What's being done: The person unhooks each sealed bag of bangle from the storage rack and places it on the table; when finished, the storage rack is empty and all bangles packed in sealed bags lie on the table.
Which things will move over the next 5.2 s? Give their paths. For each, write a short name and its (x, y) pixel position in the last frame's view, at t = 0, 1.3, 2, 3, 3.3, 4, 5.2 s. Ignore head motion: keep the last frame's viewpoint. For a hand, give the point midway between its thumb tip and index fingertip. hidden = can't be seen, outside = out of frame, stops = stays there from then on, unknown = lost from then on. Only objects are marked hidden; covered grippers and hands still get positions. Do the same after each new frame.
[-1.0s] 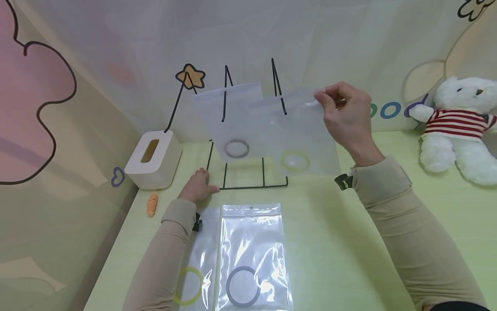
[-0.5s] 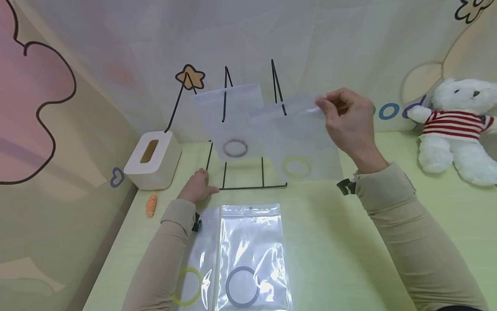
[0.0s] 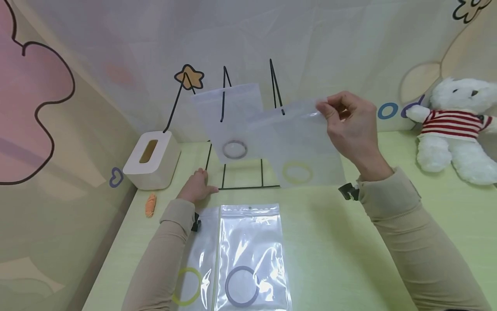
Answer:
clear bag with yellow-green bangle: (301, 145) (314, 188) (323, 205) (328, 228) (327, 234) (326, 241) (323, 248)
right hand: (317, 110) (327, 148) (339, 160) (335, 182) (335, 184) (335, 188) (333, 193)

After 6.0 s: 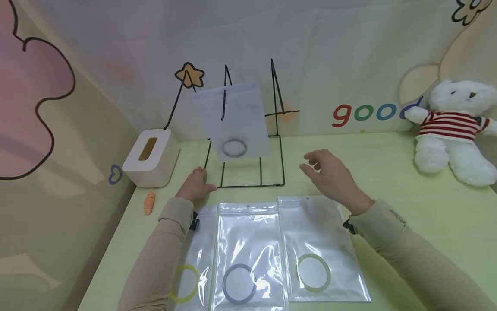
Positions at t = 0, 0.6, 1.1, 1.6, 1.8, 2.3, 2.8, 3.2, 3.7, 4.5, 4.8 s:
right hand: (302, 163) (282, 144) (273, 129) (267, 118) (265, 116) (263, 108) (258, 108) (257, 112) (254, 117) (248, 120) (247, 115)

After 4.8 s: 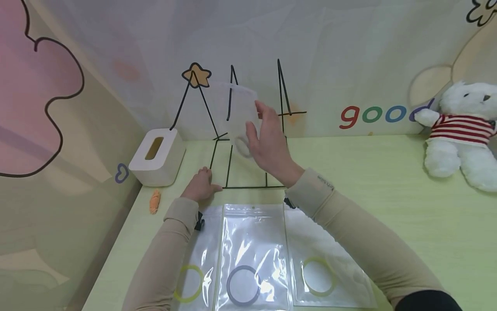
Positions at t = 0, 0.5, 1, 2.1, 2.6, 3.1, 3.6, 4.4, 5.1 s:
clear bag with dark brown bangle: (240, 122) (239, 127) (241, 132) (241, 143) (241, 149) (242, 155) (243, 157) (245, 159) (252, 162)
right hand: (254, 116) (246, 117) (251, 119) (256, 128) (258, 132) (259, 134) (260, 138) (261, 138) (276, 140)

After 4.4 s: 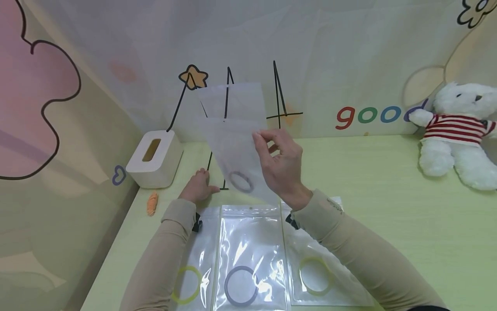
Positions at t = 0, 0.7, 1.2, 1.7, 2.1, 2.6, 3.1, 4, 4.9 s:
clear bag with dark brown bangle: (241, 160) (248, 162) (267, 165) (301, 163) (349, 169) (396, 188) (421, 210) (411, 224) (399, 237)
right hand: (257, 139) (272, 140) (299, 141) (335, 138) (389, 143) (440, 156) (449, 161) (427, 173) (406, 192)

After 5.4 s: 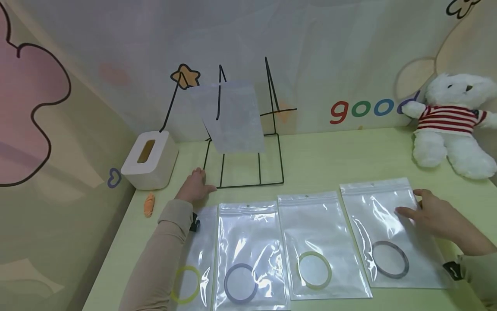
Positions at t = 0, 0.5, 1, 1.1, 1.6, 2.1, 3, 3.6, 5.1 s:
clear bag with dark brown bangle: (391, 233) (390, 236) (389, 238) (389, 238) (389, 207) stops
right hand: (399, 197) (400, 212) (400, 215) (400, 215) (401, 196) (354, 163) (297, 135) (276, 120) (256, 111)

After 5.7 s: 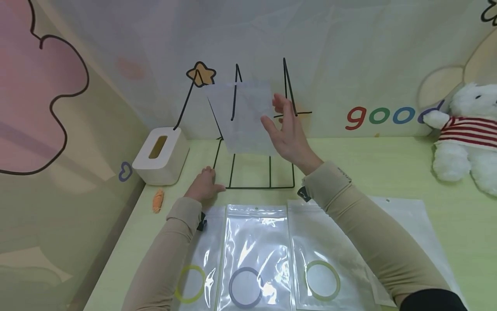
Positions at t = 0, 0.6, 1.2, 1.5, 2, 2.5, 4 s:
empty-looking clear bag: (244, 117) (248, 121) (249, 123) (249, 123) (249, 125) (249, 127) (250, 132)
right hand: (269, 110) (259, 110) (256, 111) (258, 111) (258, 107) stops

